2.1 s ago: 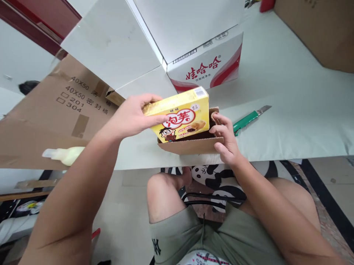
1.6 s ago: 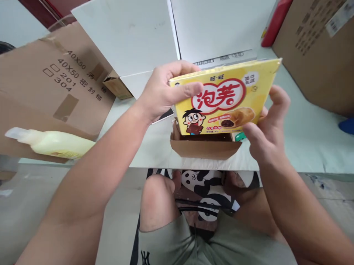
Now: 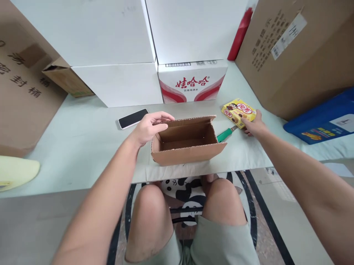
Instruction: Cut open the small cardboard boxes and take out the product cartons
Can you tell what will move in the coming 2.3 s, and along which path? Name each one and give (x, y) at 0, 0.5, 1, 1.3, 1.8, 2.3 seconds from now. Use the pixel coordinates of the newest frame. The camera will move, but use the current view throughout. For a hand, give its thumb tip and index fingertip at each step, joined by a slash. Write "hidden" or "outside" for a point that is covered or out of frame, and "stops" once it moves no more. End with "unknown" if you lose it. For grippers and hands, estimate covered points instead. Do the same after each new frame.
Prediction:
small open brown cardboard box: (185, 141) (191, 140) (193, 135) (190, 134) (194, 147) (258, 90)
yellow snack carton: (239, 113) (231, 98) (214, 94) (199, 90) stops
left hand: (169, 126)/(173, 122) (163, 121)/(165, 127) (159, 124)/(161, 126) (156, 127)/(157, 128) (144, 126)/(152, 128) (146, 123)/(151, 126)
right hand: (240, 120)/(254, 112) (232, 102)/(236, 105) unknown

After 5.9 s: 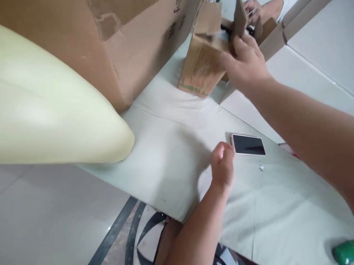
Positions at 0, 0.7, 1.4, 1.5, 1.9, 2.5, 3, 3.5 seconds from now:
small taped brown cardboard box: (209, 53) outside hidden hidden hidden outside outside hidden
left hand: (230, 150)/(231, 156) (353, 215)/(333, 200) outside outside outside outside outside outside
right hand: (223, 55)/(231, 43) outside outside outside outside outside outside outside

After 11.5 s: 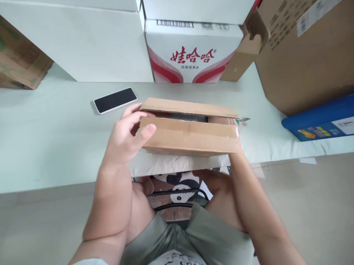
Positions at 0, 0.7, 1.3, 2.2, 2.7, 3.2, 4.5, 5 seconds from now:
small taped brown cardboard box: (189, 129) (188, 140) (186, 148) (184, 147) (184, 147) (188, 142) (174, 162) (168, 159)
light blue product carton: (188, 117) (184, 134) (182, 142) (182, 147) (181, 148) (184, 146) (160, 163) (175, 148)
left hand: (154, 122)/(155, 122) (116, 121)/(142, 138) (155, 145)/(163, 141) (145, 140)/(167, 151) (134, 147)/(148, 151) (129, 141)/(124, 141) (118, 155)/(130, 146) (120, 150)/(135, 141)

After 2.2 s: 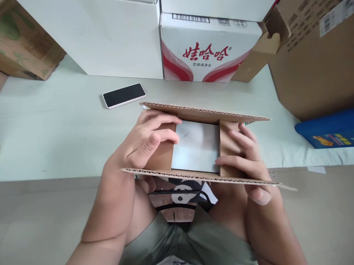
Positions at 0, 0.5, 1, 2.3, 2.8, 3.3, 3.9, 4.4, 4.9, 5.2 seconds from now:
small taped brown cardboard box: (199, 146) (200, 146) (205, 141) (192, 160) (185, 157) (190, 161) (183, 157) (194, 164) (196, 168) (195, 168)
light blue product carton: (196, 146) (196, 146) (199, 144) (175, 161) (186, 147) (182, 149) (176, 155) (182, 156) (184, 157) (187, 158)
left hand: (162, 134)/(179, 148) (152, 141)/(161, 147) (143, 135)/(136, 135) (131, 149)/(143, 141) (133, 144)/(148, 136) (132, 145)/(145, 138) (135, 139)/(135, 140) (139, 138)/(136, 141) (143, 141)/(142, 144) (147, 138)/(146, 143)
right hand: (255, 199)/(215, 164) (260, 196)/(222, 165) (271, 186)/(257, 152) (254, 166)/(249, 161) (205, 160)/(182, 129) (197, 157)/(176, 132) (178, 151)/(170, 150) (188, 148)/(180, 152) (200, 152)/(182, 157) (202, 152)/(191, 155)

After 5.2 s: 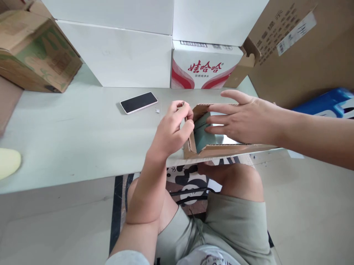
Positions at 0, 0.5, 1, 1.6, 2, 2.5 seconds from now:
small taped brown cardboard box: (228, 134) (229, 132) (229, 135) (226, 146) (224, 144) (221, 144)
light blue product carton: (216, 134) (216, 137) (216, 137) (222, 145) (218, 141) (218, 141)
left hand: (189, 122)/(189, 125) (188, 124)/(188, 111) (193, 125)/(187, 126) (193, 128)/(177, 132) stops
right hand: (224, 130)/(212, 137) (211, 152)/(211, 135) (219, 152)/(211, 130) (245, 124)/(232, 119) (236, 157)/(225, 136) (228, 160)/(220, 127)

